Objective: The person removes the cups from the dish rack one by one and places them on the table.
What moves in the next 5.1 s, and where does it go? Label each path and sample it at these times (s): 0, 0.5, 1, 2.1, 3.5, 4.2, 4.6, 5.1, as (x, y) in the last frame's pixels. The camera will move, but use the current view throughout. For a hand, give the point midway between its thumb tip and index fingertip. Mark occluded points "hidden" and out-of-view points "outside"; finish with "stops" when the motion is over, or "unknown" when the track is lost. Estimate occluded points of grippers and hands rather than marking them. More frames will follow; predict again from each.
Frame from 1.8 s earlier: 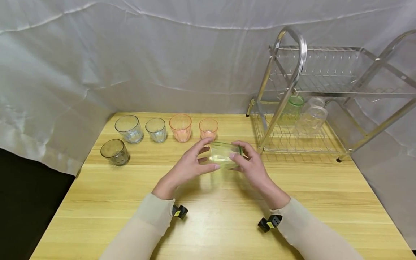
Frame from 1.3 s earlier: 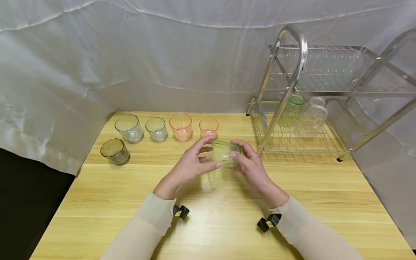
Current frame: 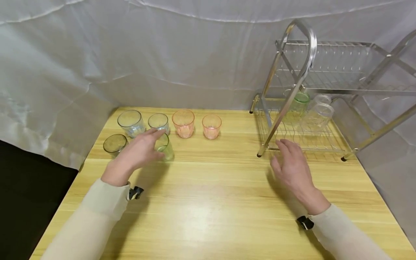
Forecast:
green glass cup: (162, 148) (151, 147) stops
left hand: (166, 142) (157, 140) stops
right hand: (277, 149) (276, 153) (276, 154) (276, 154) (321, 105) (316, 108) (318, 110) (320, 112)

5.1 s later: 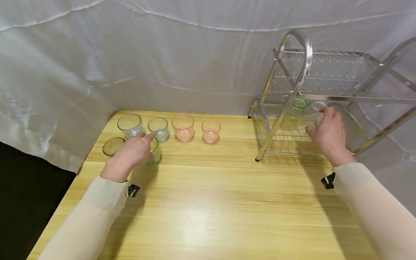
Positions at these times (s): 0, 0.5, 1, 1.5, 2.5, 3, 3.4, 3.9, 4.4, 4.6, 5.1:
large clear glass cup: (317, 123) (312, 128) (305, 139) (291, 155) (247, 164) (235, 159) (227, 158) (225, 158) (218, 158) (210, 155) (194, 152)
left hand: (155, 144) (157, 144) (164, 140) (187, 144) (205, 152) (218, 156) (220, 155) (221, 155) (216, 153) (207, 149) (197, 147)
right hand: (316, 118) (308, 125) (306, 136) (292, 152) (250, 159) (239, 155) (233, 155) (232, 153) (243, 155) (255, 156) (275, 152)

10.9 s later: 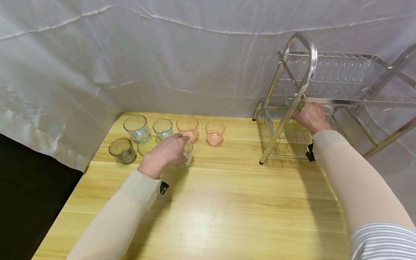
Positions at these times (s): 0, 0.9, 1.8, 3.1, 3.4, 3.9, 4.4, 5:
green glass cup: (299, 111) (300, 121) (305, 138) (244, 160) (236, 158) (234, 156) (234, 157) (224, 150)
left hand: (188, 147) (188, 146) (192, 145) (228, 153) (229, 152) (230, 150) (230, 150) (224, 145)
right hand: (297, 114) (303, 116) (306, 134) (249, 153) (242, 150) (240, 150) (239, 151) (263, 155)

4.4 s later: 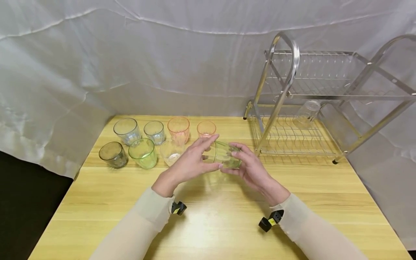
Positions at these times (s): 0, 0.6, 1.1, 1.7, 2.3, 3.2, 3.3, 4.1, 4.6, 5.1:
green glass cup: (226, 155) (215, 149) (205, 146) (203, 153) stops
left hand: (221, 149) (215, 144) (211, 142) (210, 148) (211, 149) stops
right hand: (231, 149) (254, 152) (277, 151) (275, 155) (275, 155) (275, 156) (275, 156) (277, 154) (291, 132) (303, 110)

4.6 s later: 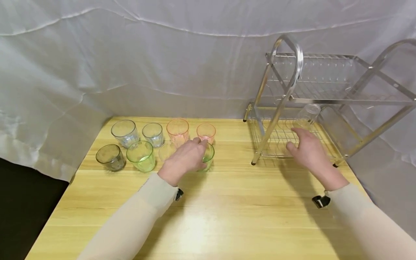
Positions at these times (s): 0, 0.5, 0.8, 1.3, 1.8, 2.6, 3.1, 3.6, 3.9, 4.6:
small clear glass cup: (307, 116) (307, 116) (308, 115) (307, 115) (307, 115) (303, 119) (301, 126) (299, 133) (299, 142) (284, 162)
left hand: (208, 153) (209, 154) (208, 154) (208, 154) (208, 154) (208, 153) (209, 153) (209, 153) (209, 153) (220, 151)
right hand: (292, 135) (304, 113) (310, 114) (305, 111) (308, 112) (305, 115) (302, 121) (299, 130) (299, 139) (284, 161)

